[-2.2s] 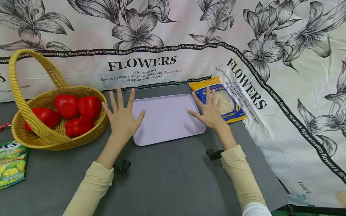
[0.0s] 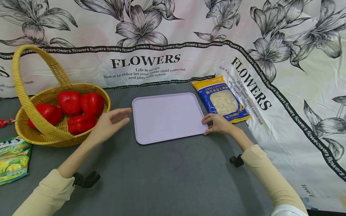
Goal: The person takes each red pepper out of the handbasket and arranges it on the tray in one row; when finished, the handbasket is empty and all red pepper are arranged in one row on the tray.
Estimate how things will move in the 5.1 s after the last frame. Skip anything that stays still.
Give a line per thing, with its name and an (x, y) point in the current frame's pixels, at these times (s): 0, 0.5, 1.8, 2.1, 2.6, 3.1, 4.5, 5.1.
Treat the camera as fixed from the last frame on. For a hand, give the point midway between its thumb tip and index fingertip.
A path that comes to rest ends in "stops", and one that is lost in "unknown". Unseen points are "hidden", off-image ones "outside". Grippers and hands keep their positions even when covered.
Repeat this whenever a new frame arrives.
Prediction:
left hand: (134, 115) (114, 110) (89, 92) (90, 92) (94, 95) unknown

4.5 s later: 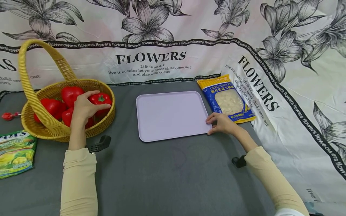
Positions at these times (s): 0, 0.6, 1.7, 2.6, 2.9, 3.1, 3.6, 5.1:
red bell pepper: (100, 103) (100, 105) (114, 91) (142, 97) (147, 97) (150, 96) (158, 95) (178, 94)
left hand: (108, 97) (106, 101) (118, 85) (147, 94) (152, 93) (155, 92) (163, 92) (184, 90)

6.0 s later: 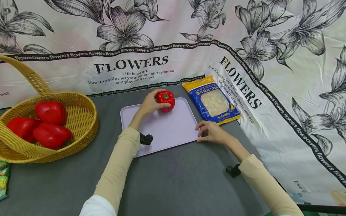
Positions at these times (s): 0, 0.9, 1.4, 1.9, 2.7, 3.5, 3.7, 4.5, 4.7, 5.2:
red bell pepper: (165, 101) (166, 101) (170, 100) (174, 98) (179, 99) (182, 96) stops
left hand: (171, 97) (169, 99) (171, 98) (175, 95) (180, 95) (184, 93) (184, 91) (184, 94) (182, 94) (169, 93)

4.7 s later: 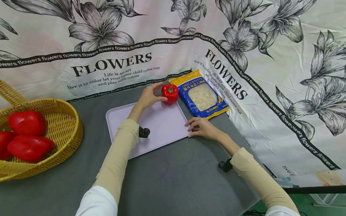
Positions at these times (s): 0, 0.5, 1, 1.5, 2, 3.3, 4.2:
red bell pepper: (27, 123) (27, 123) (27, 123) (27, 123) (27, 123) (24, 119) (51, 119)
left hand: (168, 91) (154, 91) (137, 94) (112, 101) (80, 107) (22, 109) (45, 109)

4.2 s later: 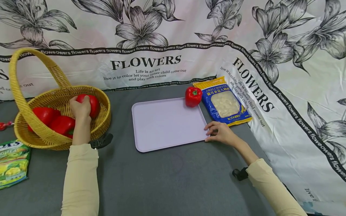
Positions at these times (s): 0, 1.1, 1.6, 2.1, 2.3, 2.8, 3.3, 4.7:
red bell pepper: (88, 106) (96, 110) (95, 112) (94, 111) (93, 109) (92, 102) (101, 103) (149, 102)
left hand: (85, 96) (98, 100) (98, 104) (101, 103) (100, 101) (99, 94) (107, 96) (156, 98)

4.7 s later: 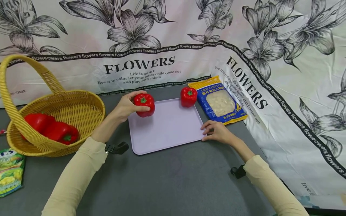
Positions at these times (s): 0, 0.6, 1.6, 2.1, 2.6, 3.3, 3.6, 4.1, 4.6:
red bell pepper: (144, 104) (154, 103) (167, 101) (168, 102) (169, 102) (171, 101) stops
left hand: (151, 100) (161, 98) (175, 97) (175, 99) (171, 100) (173, 98) stops

